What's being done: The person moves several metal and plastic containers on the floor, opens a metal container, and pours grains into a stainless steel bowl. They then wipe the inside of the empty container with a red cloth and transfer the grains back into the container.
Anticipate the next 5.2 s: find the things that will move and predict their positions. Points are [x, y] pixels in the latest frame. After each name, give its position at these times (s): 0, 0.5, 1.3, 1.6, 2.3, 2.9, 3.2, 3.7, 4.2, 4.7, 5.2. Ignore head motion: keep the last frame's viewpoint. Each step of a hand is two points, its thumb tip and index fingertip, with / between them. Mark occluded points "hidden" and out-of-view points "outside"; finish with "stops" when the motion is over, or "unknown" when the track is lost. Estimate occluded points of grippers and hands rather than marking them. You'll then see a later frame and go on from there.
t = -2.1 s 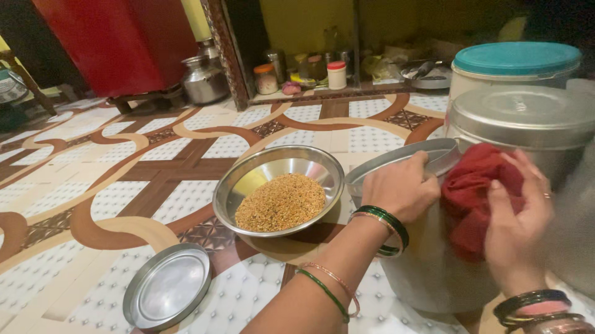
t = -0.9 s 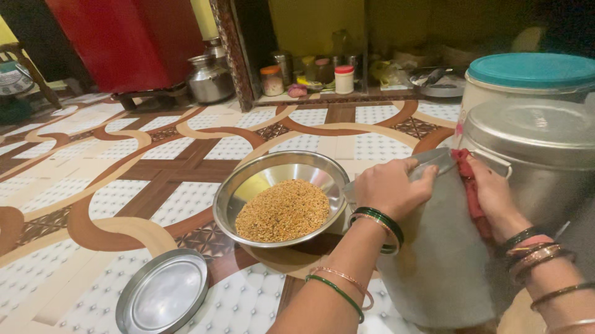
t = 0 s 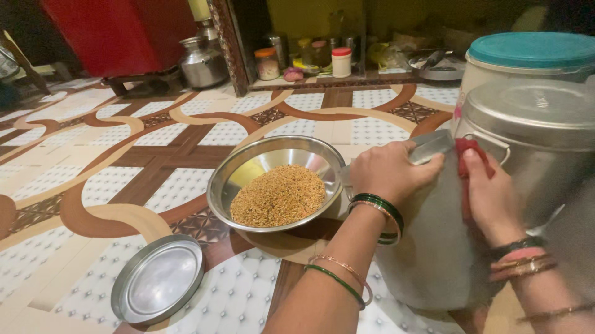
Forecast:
red cloth: [467, 167] [484, 214] [495, 268] [481, 219] [452, 175] [458, 154] [457, 169] [454, 173] [474, 193] [438, 148] [454, 157]
left hand: [441, 159]/[413, 157] [428, 150]/[402, 147] [440, 172]/[400, 162] [423, 150]/[410, 143] [419, 129]/[409, 153] [434, 141]/[428, 139] [442, 136]/[437, 142] [439, 143]/[431, 152] [433, 167]/[407, 158] [426, 150]/[415, 149] [422, 148]/[416, 144]
right hand: [469, 157]/[470, 153] [481, 176]/[467, 181] [495, 224]/[480, 223] [481, 210]/[492, 201] [433, 186]/[457, 155] [453, 160]/[464, 134] [453, 170]/[470, 143] [438, 191]/[458, 160] [475, 157]/[460, 150] [437, 165]/[445, 136] [452, 172]/[463, 147]

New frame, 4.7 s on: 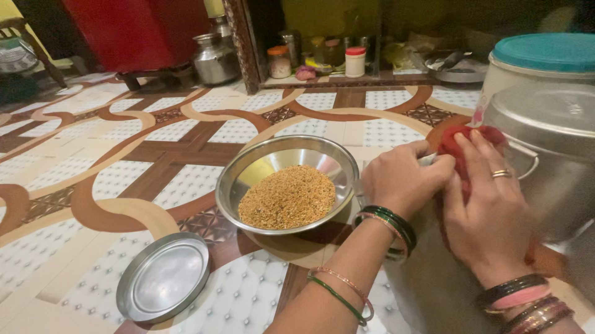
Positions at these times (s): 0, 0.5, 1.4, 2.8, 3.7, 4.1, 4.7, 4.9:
tall open metal container: [432, 246] [433, 248] [426, 244] [427, 237] [433, 239] [433, 233] [433, 225] [422, 223]
red cloth: [460, 158] [477, 168] [469, 189] [480, 223] [478, 198] [484, 218] [481, 236] [470, 194]
left hand: [448, 160]/[435, 158] [443, 157]/[435, 152] [436, 169]/[425, 157] [447, 178]/[424, 143] [445, 161]/[414, 165] [442, 151]/[411, 163] [467, 178]/[432, 165] [469, 157]/[446, 165]
right hand: [460, 176]/[469, 145] [474, 184]/[487, 157] [476, 170]/[486, 157] [487, 202]/[484, 195] [481, 172]/[475, 168] [486, 209]/[490, 191] [480, 228]/[495, 206] [448, 207]/[471, 170]

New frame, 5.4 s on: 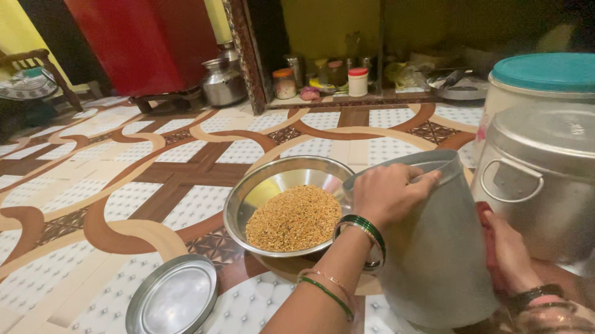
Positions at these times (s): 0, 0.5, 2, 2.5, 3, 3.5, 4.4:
tall open metal container: [428, 239] [423, 231] [437, 249] [445, 247] [481, 231] [516, 239] [514, 255]
red cloth: [487, 241] [442, 184] [485, 209] [488, 226] [476, 282] [472, 250] [518, 320]
left hand: [437, 176]/[424, 180] [426, 161]/[418, 160] [486, 262]/[455, 257] [392, 195]/[387, 179] [433, 178]/[435, 158] [479, 185]/[484, 163] [493, 200]/[505, 178]
right hand: [490, 211]/[474, 212] [454, 163]/[453, 150] [492, 196]/[490, 167] [497, 187]/[485, 186] [446, 311]/[452, 275] [442, 290]/[443, 267] outside/[504, 323]

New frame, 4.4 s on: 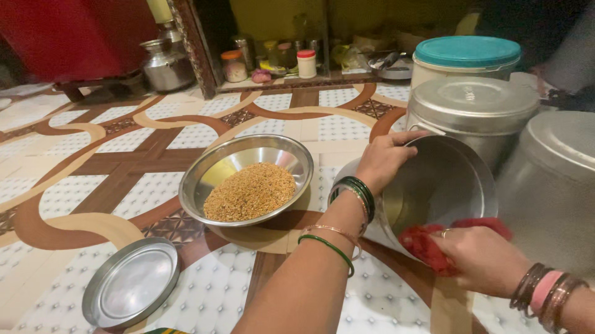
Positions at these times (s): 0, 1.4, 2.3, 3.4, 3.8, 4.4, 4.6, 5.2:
tall open metal container: [430, 195] [437, 200] [450, 201] [445, 203] [443, 211] [444, 207] [457, 204] [447, 187]
red cloth: [432, 243] [413, 251] [405, 220] [494, 180] [450, 170] [505, 164] [449, 247] [453, 241]
left hand: [413, 152]/[422, 134] [412, 157]/[411, 139] [422, 164]/[428, 143] [427, 154]/[439, 132] [450, 143]/[448, 139] [447, 144]/[442, 141] [457, 147]/[449, 143] [417, 133]/[412, 133]
right hand: [438, 270]/[423, 247] [430, 271]/[419, 256] [387, 248]/[403, 253] [475, 234]/[467, 224] [457, 149]/[437, 147] [481, 209]/[449, 189] [448, 256]/[431, 245] [457, 236]/[444, 225]

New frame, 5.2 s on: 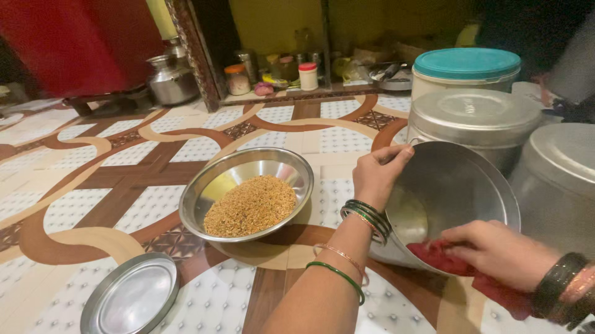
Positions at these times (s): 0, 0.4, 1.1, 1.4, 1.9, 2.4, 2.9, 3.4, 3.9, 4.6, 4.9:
tall open metal container: [442, 206] [399, 216] [396, 212] [391, 206] [382, 199] [376, 194] [361, 198] [372, 209] [333, 212] stops
red cloth: [451, 260] [471, 193] [467, 203] [405, 168] [401, 172] [462, 219] [446, 242] [451, 189] [321, 197] [162, 227] [177, 255]
left hand: [410, 151]/[406, 151] [353, 160]/[349, 161] [390, 179]/[356, 181] [376, 174]/[344, 192] [355, 176]/[334, 196] [377, 182]/[338, 181] [375, 188]/[329, 180] [396, 223]/[350, 192] [315, 205]/[301, 186] [178, 247]/[177, 241] [178, 330]/[166, 321]
right hand: [455, 254]/[442, 243] [488, 179]/[472, 161] [477, 201]/[488, 170] [406, 161]/[409, 138] [367, 191]/[381, 157] [465, 195]/[470, 213] [444, 229]/[461, 222] [439, 181]/[465, 164] [311, 195]/[325, 161] [157, 235]/[163, 205] [167, 258]/[176, 234]

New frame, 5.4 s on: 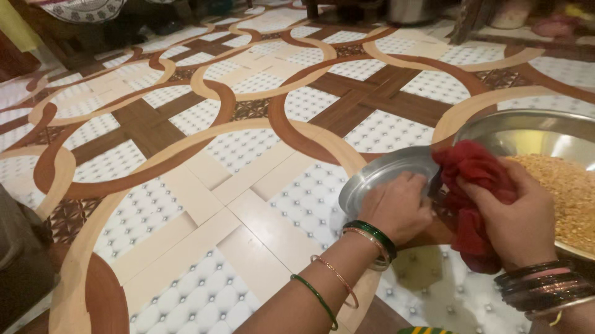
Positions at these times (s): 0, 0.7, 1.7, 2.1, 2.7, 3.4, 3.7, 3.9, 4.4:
red cloth: [472, 190] outside outside outside outside outside outside outside outside
round metal lid: [386, 184] outside outside outside outside outside outside outside outside
left hand: [427, 198]/[422, 190] outside outside outside outside outside outside outside outside
right hand: [463, 183]/[479, 159] outside outside outside outside outside outside outside outside

